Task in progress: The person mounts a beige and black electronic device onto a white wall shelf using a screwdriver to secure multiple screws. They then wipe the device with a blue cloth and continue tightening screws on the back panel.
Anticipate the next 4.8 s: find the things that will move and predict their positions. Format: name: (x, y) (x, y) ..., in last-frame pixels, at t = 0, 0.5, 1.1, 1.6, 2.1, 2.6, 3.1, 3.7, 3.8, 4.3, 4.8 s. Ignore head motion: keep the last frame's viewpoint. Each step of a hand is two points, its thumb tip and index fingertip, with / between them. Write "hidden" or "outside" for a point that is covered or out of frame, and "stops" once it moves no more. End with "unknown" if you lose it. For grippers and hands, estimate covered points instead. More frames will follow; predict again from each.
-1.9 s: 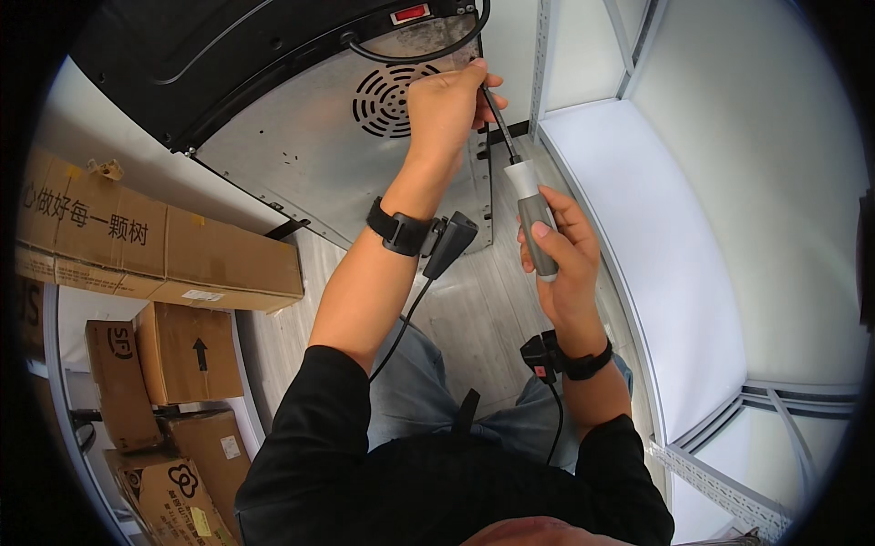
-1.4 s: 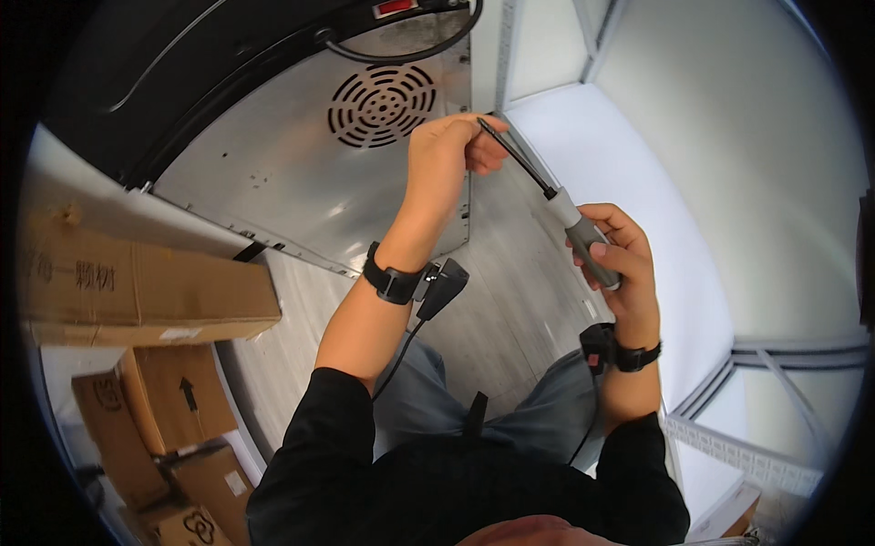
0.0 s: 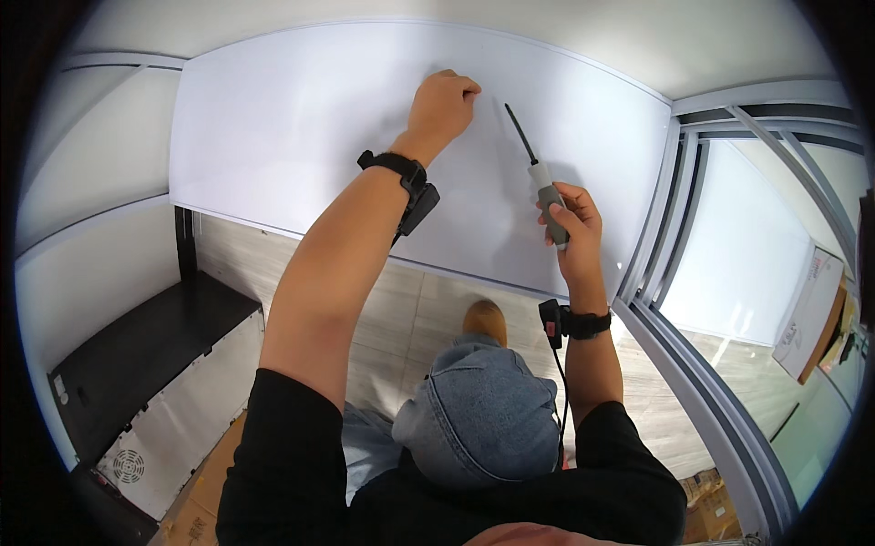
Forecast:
gray-handled screwdriver: (541, 177) (536, 169) (444, 142) (280, 472) (247, 512) (243, 510) (244, 508) (247, 503) (248, 499) (246, 485) (250, 492)
small metal screw: hidden (481, 86) outside stops
small metal screw: hidden hidden hidden hidden (157, 477) (157, 477) (155, 474) (154, 473) (152, 466) (145, 441) (147, 448)
left hand: (469, 92)/(474, 90) (471, 89)/(477, 84) (338, 129)/(347, 121) (207, 452)/(195, 411) (170, 488)/(158, 465) (167, 484)/(157, 462) (169, 489)/(162, 464) (180, 483)/(161, 453) (180, 482)/(161, 451) (183, 475)/(165, 450) (183, 484)/(166, 454)
right hand: (555, 205)/(552, 186) (551, 199)/(547, 179) (476, 172)/(463, 141) (331, 499)/(290, 465) (286, 543)/(257, 520) (279, 544)/(253, 517) (279, 538)/(257, 509) (279, 536)/(264, 507) (279, 530)/(262, 501) (279, 506)/(265, 478) (277, 510)/(264, 486)

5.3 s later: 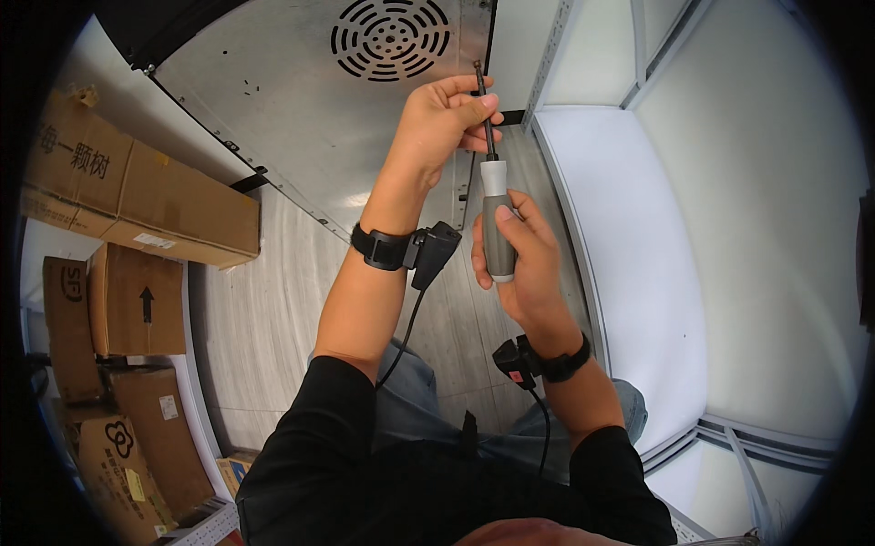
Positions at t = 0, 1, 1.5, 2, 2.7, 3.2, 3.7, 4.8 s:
gray-handled screwdriver: (494, 177) (490, 176) (491, 177) (489, 176) (489, 175) (488, 174) (496, 179) (645, 339)
small metal screw: (477, 63) (475, 63) (474, 62) (471, 62) (469, 61) (470, 61) (471, 61) (661, 287)
left hand: (496, 95)/(493, 84) (495, 102)/(488, 87) (493, 96)/(491, 83) (486, 95)/(489, 83) (483, 89)/(488, 80) (481, 62)/(489, 82) (469, 65)/(478, 84) (641, 285)/(640, 282)
right hand: (502, 207)/(488, 194) (482, 211)/(495, 189) (488, 214)/(491, 191) (507, 205)/(484, 190) (498, 209)/(480, 187) (477, 210)/(488, 187) (490, 215)/(494, 195) (646, 352)/(643, 345)

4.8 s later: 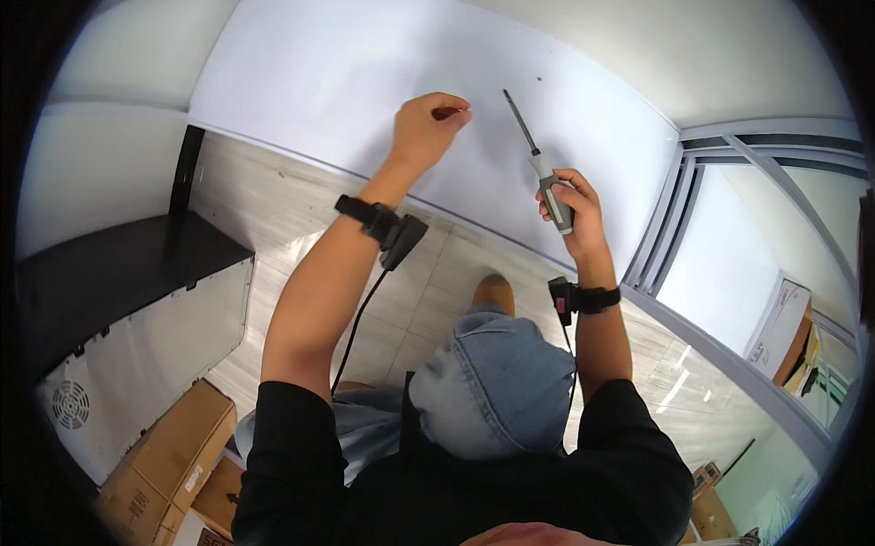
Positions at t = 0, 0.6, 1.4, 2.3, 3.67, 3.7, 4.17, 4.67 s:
gray-handled screwdriver: (541, 167) (552, 172) (296, 168) (158, 331) (162, 324) stops
small metal screw: (469, 109) (529, 97) hidden (296, 303) stops
left hand: (466, 113)/(464, 108) (522, 103)/(519, 99) (194, 199)/(216, 166) (110, 302)/(113, 277) (119, 294)/(117, 285) stops
right hand: (557, 185)/(548, 174) (558, 190)/(553, 182) (335, 191)/(319, 161) (167, 360)/(160, 330) (183, 357)/(164, 318) (184, 355)/(164, 318) (171, 351)/(166, 324) (176, 352)/(167, 310)

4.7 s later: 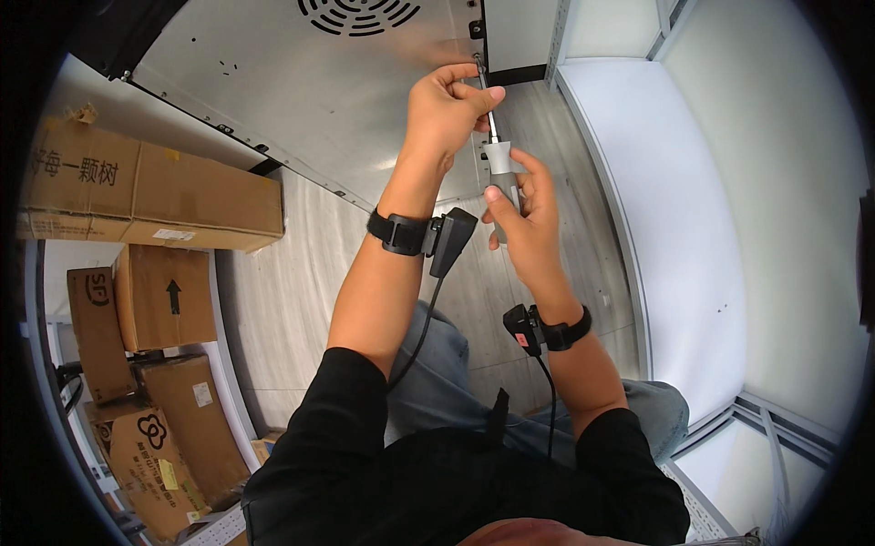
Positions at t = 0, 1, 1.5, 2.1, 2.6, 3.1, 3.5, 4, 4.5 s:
gray-handled screwdriver: (498, 158) (499, 159) (496, 160) (493, 161) (488, 165) (595, 133) (722, 270) (686, 343) (683, 340)
small metal screw: (476, 56) (475, 57) (474, 56) (474, 56) (459, 46) (444, 37) (661, 170) (695, 272) (693, 291)
left hand: (501, 91)/(477, 74) (488, 87)/(481, 73) (500, 88)/(478, 74) (477, 71)/(484, 71) (454, 53)/(476, 68) (458, 44)/(484, 46) (683, 179)/(682, 186) (696, 270)/(694, 270) (693, 289)/(693, 289)
right hand: (493, 189)/(507, 154) (525, 187)/(489, 168) (496, 197)/(491, 172) (507, 195)/(493, 166) (508, 199)/(490, 170) (639, 146)/(609, 148) (741, 284)/(724, 272) (687, 355)/(683, 348) (682, 351)/(679, 345)

